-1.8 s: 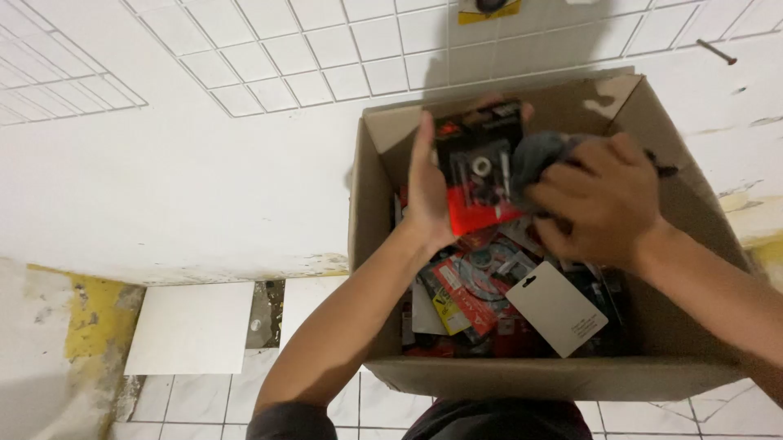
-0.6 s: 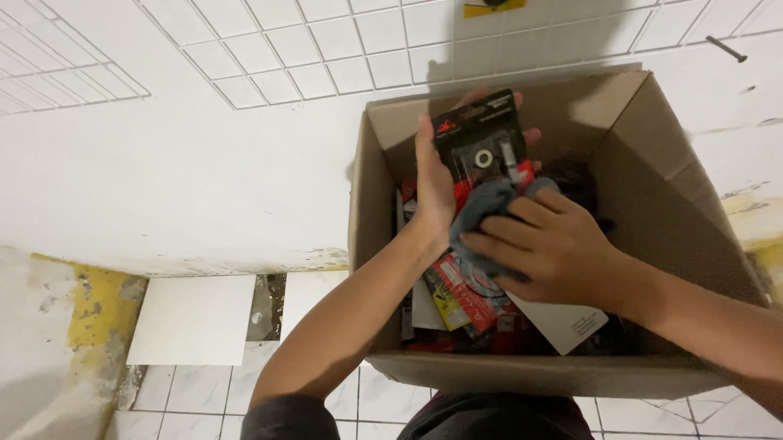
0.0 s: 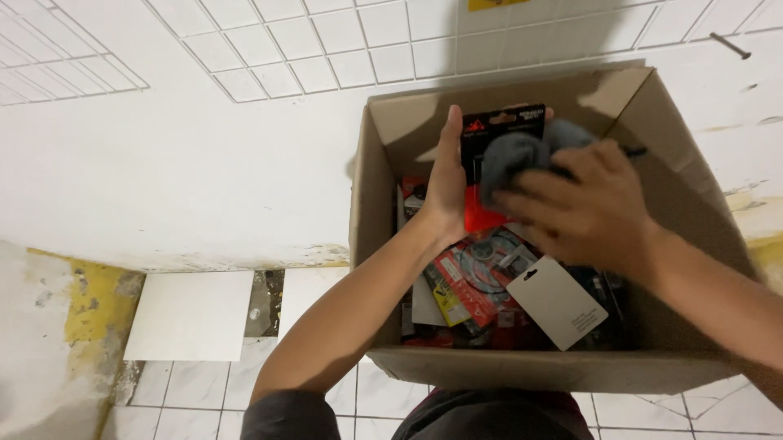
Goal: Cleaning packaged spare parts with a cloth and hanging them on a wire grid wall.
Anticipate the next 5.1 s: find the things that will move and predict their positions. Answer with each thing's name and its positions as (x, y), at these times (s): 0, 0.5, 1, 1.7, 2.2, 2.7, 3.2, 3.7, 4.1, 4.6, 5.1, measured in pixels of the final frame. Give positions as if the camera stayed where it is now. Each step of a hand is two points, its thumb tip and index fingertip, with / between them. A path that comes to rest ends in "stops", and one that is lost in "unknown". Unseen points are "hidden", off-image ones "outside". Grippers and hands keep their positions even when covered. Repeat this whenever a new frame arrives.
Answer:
black and red spare part blister pack: (499, 169) (509, 192) (514, 191) (516, 185) (513, 177) (479, 155) (487, 157) (501, 196) (516, 194) (513, 195) (505, 189)
gray and yellow cleaning cloth: (526, 161) (533, 166) (546, 132) (567, 123) (558, 123) (492, 202) (494, 210) (519, 154) (531, 131) (529, 138) (533, 156)
left hand: (458, 107)/(543, 113) (493, 127)/(544, 149) (483, 127)/(533, 150) (477, 120)/(518, 153) (460, 112)/(526, 119) (419, 116)/(478, 90) (432, 114)/(492, 95) (473, 124)/(528, 138) (485, 127)/(537, 146) (488, 124)/(538, 142) (469, 117)/(531, 147)
right hand: (515, 207)/(499, 194) (531, 211)/(501, 205) (560, 173)/(534, 158) (568, 158)/(548, 144) (565, 159)/(544, 133) (496, 248)/(476, 218) (503, 265)/(478, 235) (546, 203)/(514, 152) (556, 170)/(526, 134) (553, 186)/(529, 157) (551, 196)/(522, 176)

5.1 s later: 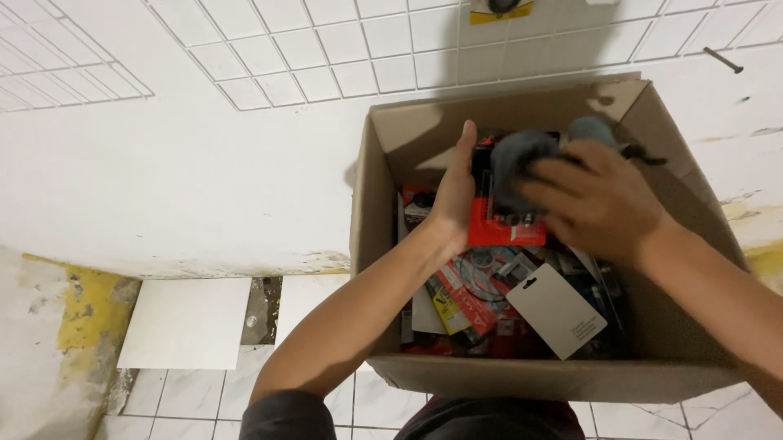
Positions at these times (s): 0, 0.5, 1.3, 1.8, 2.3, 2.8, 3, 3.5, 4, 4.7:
black and red spare part blister pack: (504, 196) (496, 182) (492, 184) (500, 189) (509, 187) (505, 187) (508, 208) (507, 194) (507, 191) (511, 200)
gray and yellow cleaning cloth: (531, 164) (518, 175) (517, 174) (525, 155) (556, 129) (557, 126) (520, 147) (537, 135) (552, 132) (522, 144)
left hand: (468, 124)/(529, 154) (457, 120)/(522, 142) (456, 121)/(514, 143) (466, 122)/(530, 146) (466, 123)/(532, 146) (468, 120)/(532, 139) (488, 134)/(541, 146) (480, 128)/(531, 143) (479, 125)/(538, 145) (492, 127)/(546, 146)
right hand: (549, 203)/(520, 183) (529, 220)/(500, 200) (523, 220)/(497, 201) (543, 190)/(520, 177) (564, 158)/(549, 144) (559, 165)/(552, 152) (538, 195)/(508, 174) (545, 174)/(530, 162) (565, 172)/(546, 154) (543, 187)/(515, 172)

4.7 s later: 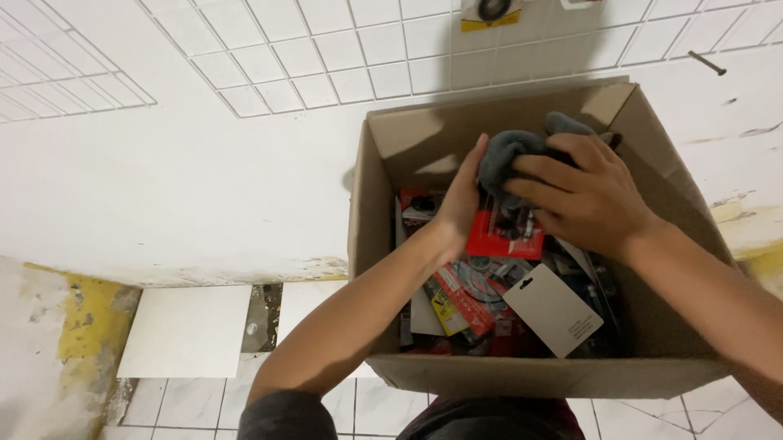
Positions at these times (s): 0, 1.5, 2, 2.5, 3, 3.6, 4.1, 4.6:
black and red spare part blister pack: (507, 208) (498, 195) (473, 167) (460, 161) (462, 165) (518, 214) (493, 199) (496, 197)
gray and yellow cleaning cloth: (516, 154) (522, 173) (531, 155) (523, 171) (523, 178) (535, 149) (520, 183) (521, 186)
left hand: (487, 138)/(539, 155) (458, 128)/(518, 146) (417, 113)/(496, 117) (402, 119)/(476, 106) (394, 134)/(464, 112) (495, 150)/(549, 157) (458, 133)/(520, 118) (460, 131)/(531, 125)
right hand: (538, 195)/(510, 181) (529, 205)/(514, 196) (543, 188)/(526, 175) (528, 213)/(512, 191) (532, 211)/(515, 188) (543, 192)/(523, 174) (538, 228)/(511, 206) (534, 227)/(510, 210)

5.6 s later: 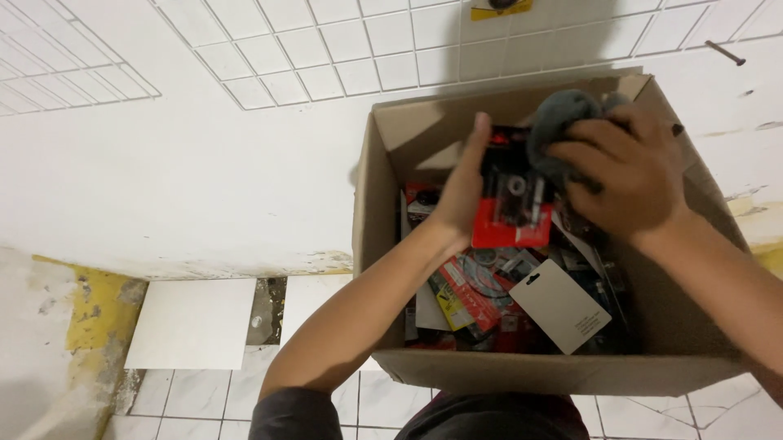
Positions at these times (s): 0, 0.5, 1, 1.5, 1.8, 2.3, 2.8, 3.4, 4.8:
black and red spare part blister pack: (515, 188) (472, 156) (472, 162) (499, 194) (506, 207) (498, 191) (505, 189) (510, 192) (510, 194)
gray and yellow cleaning cloth: (565, 127) (531, 164) (497, 210) (525, 170) (526, 158) (523, 176) (529, 161) (551, 130) (551, 138)
left hand: (478, 118)/(528, 124) (415, 105)/(479, 79) (417, 123)/(466, 96) (456, 122)/(516, 138) (483, 136)/(539, 153) (466, 121)/(528, 121) (474, 123)/(532, 135) (477, 123)/(526, 144) (479, 128)/(531, 137)
right hand: (560, 164)/(552, 153) (544, 203)/(526, 184) (509, 249)/(485, 222) (514, 209)/(498, 204) (537, 209)/(510, 183) (538, 217)/(514, 205) (546, 199)/(531, 187) (557, 170)/(541, 152) (552, 168)/(542, 151)

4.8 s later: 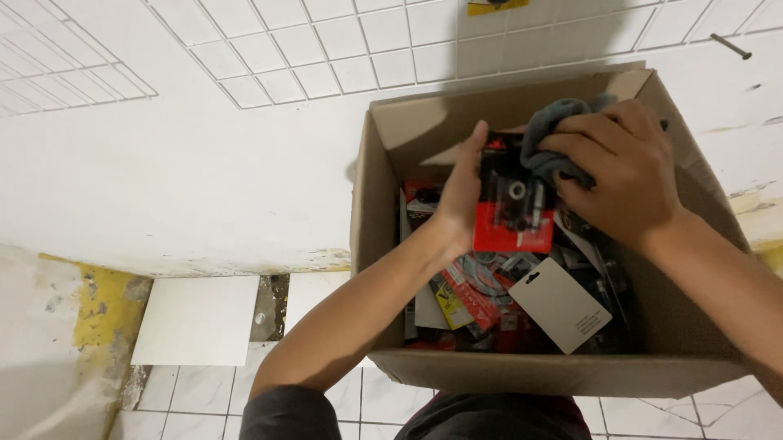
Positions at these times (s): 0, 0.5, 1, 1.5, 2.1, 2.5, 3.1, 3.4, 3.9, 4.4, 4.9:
black and red spare part blister pack: (515, 192) (510, 199) (503, 231) (504, 221) (482, 169) (485, 166) (491, 132) (499, 152) (516, 199) (494, 199) (502, 174)
gray and yellow cleaning cloth: (558, 134) (560, 145) (516, 177) (515, 175) (525, 191) (518, 180) (581, 164) (570, 149) (544, 154) (559, 167) (615, 118)
left hand: (485, 125)/(538, 134) (487, 130)/(540, 150) (507, 146)/(541, 168) (485, 128)/(528, 141) (434, 119)/(479, 109) (444, 115)/(498, 112) (456, 122)/(456, 63) (424, 110)/(501, 95) (512, 114)/(524, 125) (512, 141)/(515, 119) (475, 122)/(500, 109)
right hand: (559, 165)/(548, 147) (567, 186)/(547, 165) (540, 235)/(504, 221) (538, 224)/(509, 203) (538, 229)/(520, 196) (528, 221)/(515, 155) (577, 119)/(574, 119) (552, 186)/(580, 116) (568, 158)/(550, 147) (605, 126)/(575, 143) (701, 74)/(657, 80)

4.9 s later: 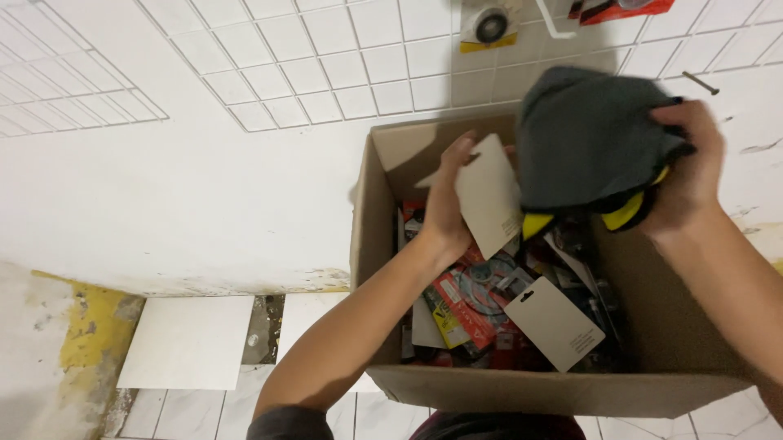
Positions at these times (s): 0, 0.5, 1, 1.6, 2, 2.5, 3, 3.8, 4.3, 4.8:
black and red spare part blister pack: (492, 196) (488, 204) (484, 212) (488, 218) (485, 219) (487, 179) (471, 170) (474, 174) (470, 173) (472, 192)
gray and yellow cleaning cloth: (593, 144) (499, 196) (504, 190) (507, 183) (499, 186) (504, 200) (495, 198) (496, 205) (500, 199) (502, 177)
left hand: (465, 147)/(488, 135) (451, 152)/(516, 162) (465, 152)/(519, 162) (463, 155)/(515, 169) (466, 148)/(502, 169) (457, 140)/(491, 158) (427, 145)/(483, 138) (438, 120)/(478, 151) (433, 131)/(466, 147) (442, 140)/(472, 156)
right hand: (665, 107)/(629, 111) (474, 253)/(468, 187) (501, 225)/(515, 150) (499, 230)/(500, 158) (493, 231)/(493, 164) (479, 253)/(474, 188) (483, 258)/(468, 195) (483, 270)/(464, 204) (488, 258)/(469, 196) (501, 221)/(496, 154)

